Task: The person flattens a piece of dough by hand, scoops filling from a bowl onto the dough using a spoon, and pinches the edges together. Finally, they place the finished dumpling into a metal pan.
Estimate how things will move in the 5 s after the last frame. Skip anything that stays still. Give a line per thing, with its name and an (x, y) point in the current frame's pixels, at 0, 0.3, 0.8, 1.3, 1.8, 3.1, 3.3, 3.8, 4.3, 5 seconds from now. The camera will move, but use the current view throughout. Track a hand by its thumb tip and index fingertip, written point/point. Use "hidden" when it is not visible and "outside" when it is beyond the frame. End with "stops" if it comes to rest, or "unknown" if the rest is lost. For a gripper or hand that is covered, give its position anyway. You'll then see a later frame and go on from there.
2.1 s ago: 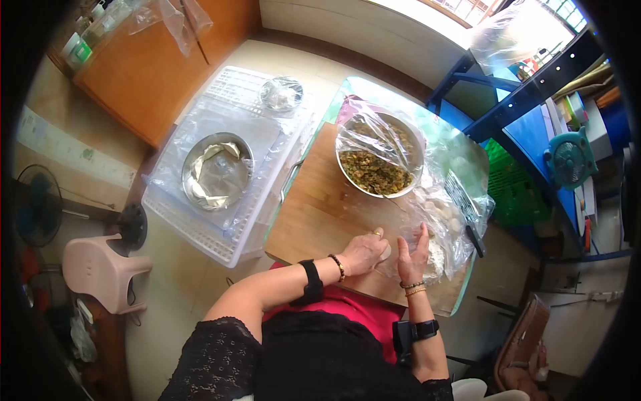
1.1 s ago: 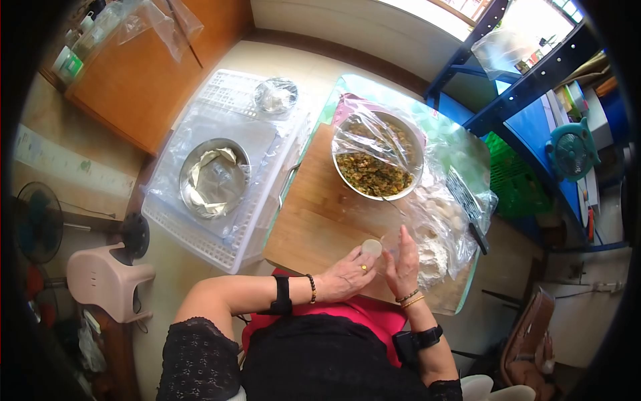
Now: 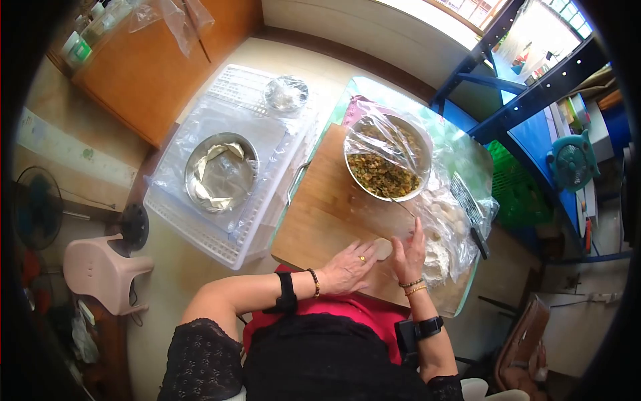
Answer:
round piece of dough: (382, 249) (381, 250) (378, 249) (374, 246) (387, 249) (379, 241) (377, 240) (393, 242) (391, 261) (384, 255)
small clear glass: (406, 239) (386, 250) (382, 248) (380, 246) (392, 253) (404, 230) (384, 243) (428, 238) (412, 254) (389, 255)
left hand: (366, 285)/(376, 257) (369, 299)/(374, 273) (366, 298)/(373, 270) (363, 295)/(370, 267) (370, 293)/(381, 266) (372, 292)/(379, 263) (368, 293)/(375, 264) (387, 275)/(393, 245) (371, 300)/(387, 277) (372, 301)/(385, 275)
right hand: (393, 240)/(419, 219) (377, 253)/(398, 229) (373, 253)/(391, 227) (371, 249)/(391, 224) (389, 256)/(406, 230) (391, 232)/(415, 209) (377, 249)/(393, 222) (414, 237)/(440, 220) (403, 262)/(428, 237) (385, 258)/(407, 234)

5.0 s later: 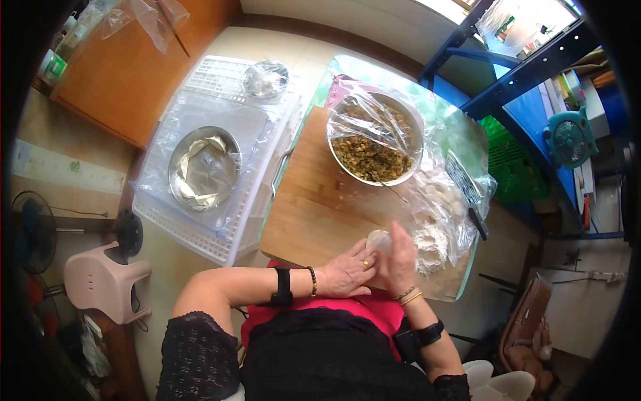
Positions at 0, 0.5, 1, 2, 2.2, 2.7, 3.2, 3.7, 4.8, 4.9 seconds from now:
round piece of dough: (379, 243) (373, 240) (370, 239) (370, 231) (370, 230) (368, 229) (371, 231) (372, 235) (372, 229) (376, 232)
small clear glass: (384, 244) (379, 243) (377, 239) (389, 223) (380, 228) (393, 228) (407, 227) (401, 217) (414, 207) (426, 218)
left hand: (369, 292)/(380, 264) (367, 291)/(374, 262) (367, 287)/(371, 258) (361, 275)/(366, 244) (361, 280)/(367, 250) (358, 284)/(363, 256) (365, 273)/(372, 244) (363, 285)/(371, 256) (366, 263)/(370, 232) (369, 267)/(376, 235)
right hand: (379, 246)/(402, 220) (373, 244)/(392, 218) (375, 238)/(392, 211) (384, 229)/(403, 200) (368, 232)/(384, 205) (365, 237)/(378, 208) (399, 231)/(421, 206) (387, 221)/(413, 197) (399, 207)/(427, 187) (410, 219)/(435, 200)

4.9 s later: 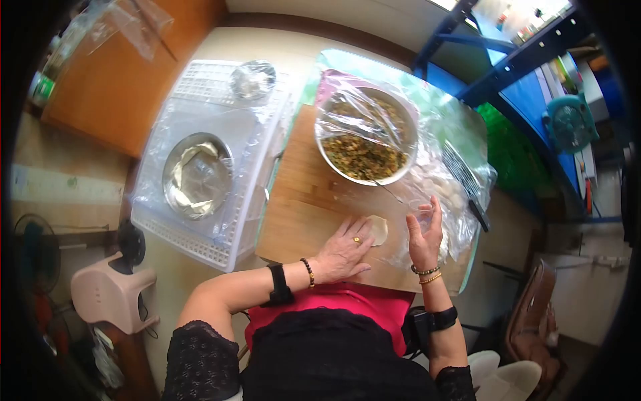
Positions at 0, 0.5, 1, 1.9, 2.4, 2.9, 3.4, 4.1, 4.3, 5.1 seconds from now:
round piece of dough: (374, 231) (392, 250) (374, 238) (364, 236) (363, 236) (370, 219) (384, 240) (368, 235) (363, 236) (353, 231)
small clear glass: (424, 216) (442, 249) (387, 242) (414, 218) (457, 253) (449, 252) (421, 246) (397, 213) (373, 233) (398, 205)
left hand: (367, 267)/(373, 235) (384, 295)/(399, 268) (363, 289)/(377, 264) (366, 277)/(371, 250) (398, 275)/(409, 249) (384, 252)/(389, 216) (365, 280)/(379, 257) (358, 283)/(367, 254) (358, 283)/(367, 254) (359, 270)/(358, 237)
right hand: (407, 218)/(433, 196) (426, 248)/(454, 229) (379, 248)/(398, 219) (398, 218)/(427, 198) (447, 252)/(469, 238) (437, 250)/(460, 235) (410, 254)/(438, 229) (381, 218)/(407, 192) (365, 237)/(384, 207) (382, 205)/(407, 184)

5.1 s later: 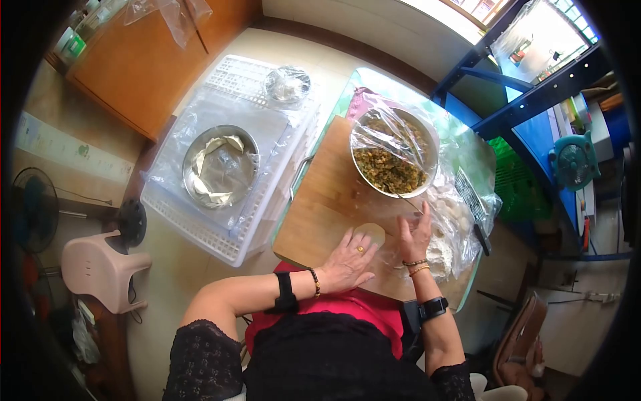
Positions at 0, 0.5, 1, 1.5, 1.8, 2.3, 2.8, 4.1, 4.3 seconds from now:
round piece of dough: (370, 239) (377, 249) (373, 249) (369, 246) (366, 245) (364, 242) (384, 245) (380, 240) (377, 238)
small clear glass: (413, 220) (385, 247) (401, 231) (398, 220) (380, 233) (373, 229) (399, 243) (394, 241) (383, 244)
left hand: (371, 276)/(374, 245) (361, 294)/(373, 269) (367, 290)/(374, 263) (364, 290)/(370, 263) (358, 294)/(367, 266) (351, 291)/(359, 264) (374, 292)/(382, 263) (368, 289)/(379, 261) (364, 293)/(375, 267)
right hand: (399, 218)/(423, 202) (379, 255)/(394, 226) (394, 234)/(413, 209) (386, 228)/(406, 206) (371, 238)/(390, 213) (362, 235)/(381, 206) (394, 244)/(414, 219) (388, 247)/(403, 217) (376, 247)/(393, 220)

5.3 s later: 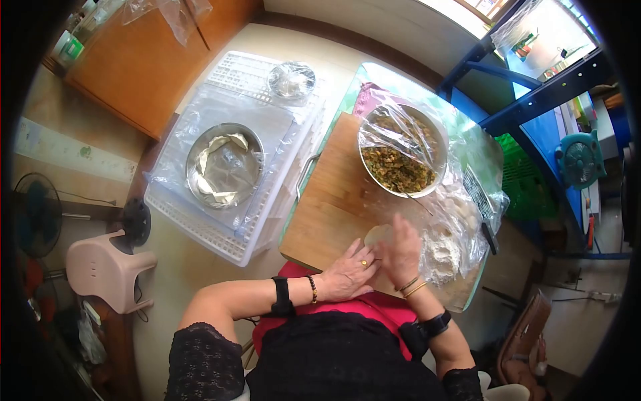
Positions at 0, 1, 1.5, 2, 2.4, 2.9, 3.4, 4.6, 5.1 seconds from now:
small clear glass: (388, 238) (419, 222) (417, 216) (408, 216) (398, 246) (404, 239) (403, 227) (406, 230) (398, 237)
right hand: (379, 240)/(398, 214) (410, 224)/(435, 204) (404, 216)/(429, 199) (397, 215)/(421, 192) (390, 252)/(410, 224) (395, 242)/(416, 214) (394, 234)/(415, 208) (395, 238)/(416, 213) (393, 240)/(409, 212)

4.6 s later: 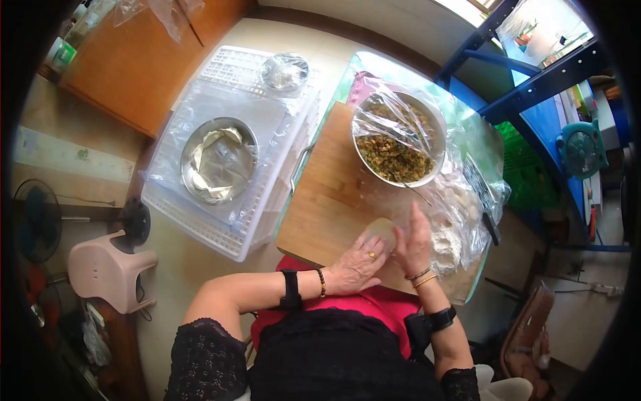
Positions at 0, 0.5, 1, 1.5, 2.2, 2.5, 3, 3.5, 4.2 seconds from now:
small clear glass: (405, 222) (395, 228) (422, 216) (420, 212) (405, 216) (404, 210) (401, 206) (409, 228) (399, 215)
right hand: (393, 229)/(414, 203) (391, 231)/(407, 203) (410, 218)/(434, 195) (406, 216)/(434, 195) (396, 223)/(414, 195) (395, 212)/(416, 186) (391, 209)/(411, 185) (399, 233)/(424, 206) (388, 222)/(412, 195)

